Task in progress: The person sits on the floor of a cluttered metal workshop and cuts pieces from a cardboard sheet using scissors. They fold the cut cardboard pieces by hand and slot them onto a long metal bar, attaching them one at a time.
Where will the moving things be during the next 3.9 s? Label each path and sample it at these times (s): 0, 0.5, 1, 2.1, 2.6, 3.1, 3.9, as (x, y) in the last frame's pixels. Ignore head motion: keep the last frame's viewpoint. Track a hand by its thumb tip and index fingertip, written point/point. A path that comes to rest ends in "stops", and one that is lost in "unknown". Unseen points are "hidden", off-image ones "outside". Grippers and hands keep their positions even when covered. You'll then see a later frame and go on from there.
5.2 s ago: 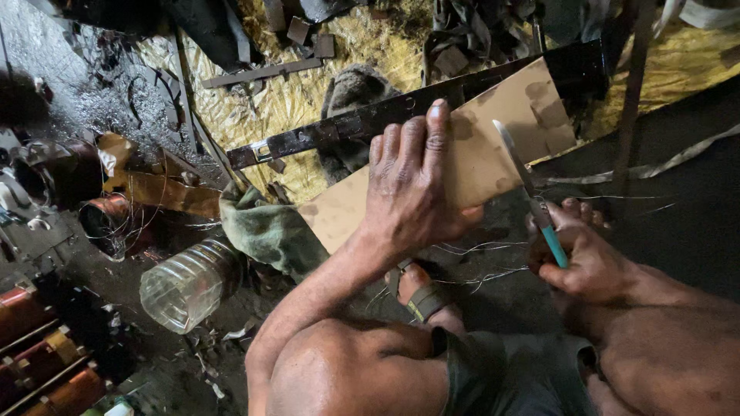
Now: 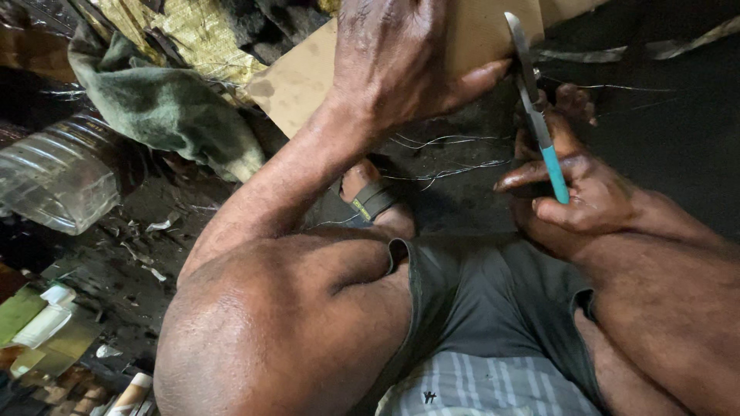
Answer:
teal-handled scissors: (535, 110) (538, 109) (533, 96) (529, 102) (525, 103) (525, 94) (524, 92)
stained brown cardboard sheet: hidden hidden (444, 34) (457, 73) (448, 88) (419, 112) (351, 82)
short brown cardboard offcut: hidden hidden outside (572, 14) (557, 12) (545, 14) outside
right hand: (541, 210)/(504, 192) (534, 204)/(511, 183) (531, 169)/(517, 148) (535, 172)/(517, 130) (528, 175)/(525, 170) (535, 166)/(542, 159) (544, 171)/(536, 164)

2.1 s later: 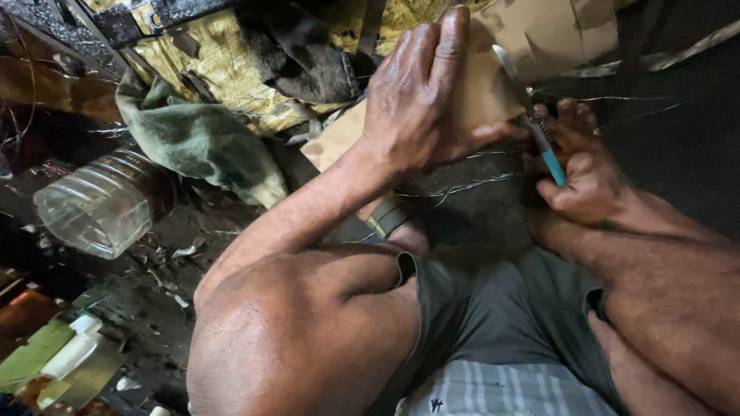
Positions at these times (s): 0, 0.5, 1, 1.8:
stained brown cardboard sheet: (460, 92) (453, 106) (427, 130) (363, 107)
short brown cardboard offcut: (561, 35) (548, 34) (537, 36) (483, 2)
left hand: (503, 132)/(455, 3) (507, 142)/(460, 22) (509, 144)/(459, 32) (431, 137)/(361, 19)
right hand: (544, 183)/(523, 145) (538, 187)/(534, 182) (544, 178)/(551, 171) (553, 182)/(545, 176)

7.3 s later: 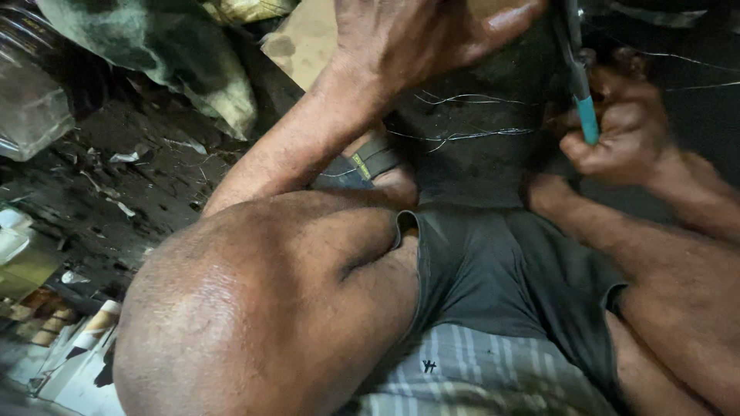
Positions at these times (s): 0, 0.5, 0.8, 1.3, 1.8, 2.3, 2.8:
teal-handled scissors: (577, 67) (577, 63) (577, 58) (566, 61) (560, 48) (568, 45) (569, 42)
stained brown cardboard sheet: hidden hidden (431, 13) (441, 28) (438, 20) (441, 30) (436, 21)
right hand: (574, 137)/(560, 125) (574, 162)/(558, 152) (572, 137)/(570, 129) (564, 157)/(555, 152) (563, 124)/(565, 113) (570, 128)/(561, 112) (571, 120)/(565, 111)

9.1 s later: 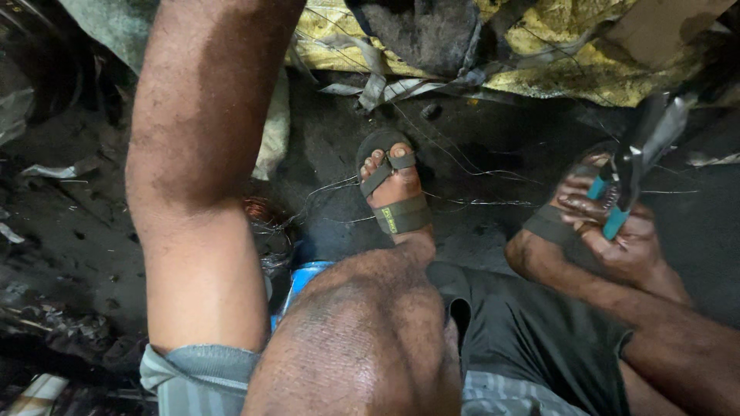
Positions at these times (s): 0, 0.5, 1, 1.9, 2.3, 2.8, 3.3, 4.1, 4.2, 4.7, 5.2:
teal-handled scissors: (630, 168) (580, 167) (578, 153) (548, 157) (535, 150) (553, 147) (567, 163) (554, 159) (548, 156) (545, 156) (554, 147)
stained brown cardboard sheet: hidden hidden (510, 56) (538, 104) (546, 100) (545, 93) (556, 104) (543, 122) (543, 123) (531, 131) (535, 119)
right hand: (575, 224)/(569, 204) (563, 225)/(551, 207) (554, 231)/(540, 211) (532, 229)/(527, 214) (526, 220)/(524, 207) (545, 211)/(543, 198) (555, 228)/(544, 218) (551, 215)/(547, 201) (551, 206)/(552, 201) (549, 211)/(545, 190) (554, 197)/(555, 194)

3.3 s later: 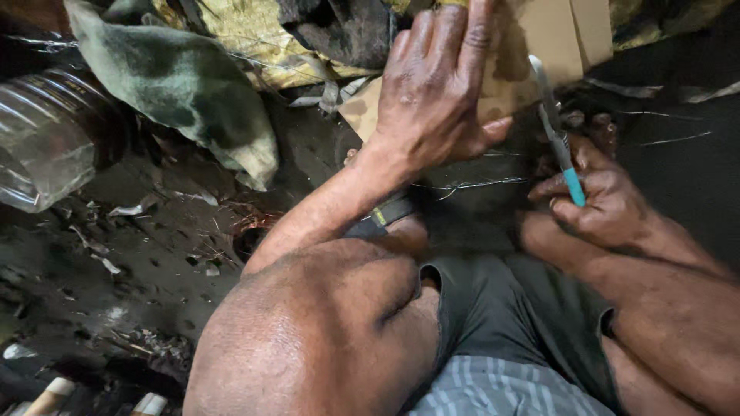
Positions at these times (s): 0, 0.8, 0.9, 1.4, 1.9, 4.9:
teal-handled scissors: (556, 132) (548, 131) (544, 131) (540, 131) (548, 120) (563, 137)
stained brown cardboard sheet: (480, 67) (477, 88) (477, 89) (475, 100) (478, 89) hidden
left hand: (500, 122)/outside (499, 142)/(467, 7) (497, 142)/(464, 13) (506, 153)/(460, 33) (510, 141)/(463, 15) unknown
right hand: (559, 202)/(544, 194) (557, 190)/(550, 177) (560, 182)/(559, 176) (557, 188)/(548, 166) (560, 172)/(561, 168) (583, 208)/(567, 196)

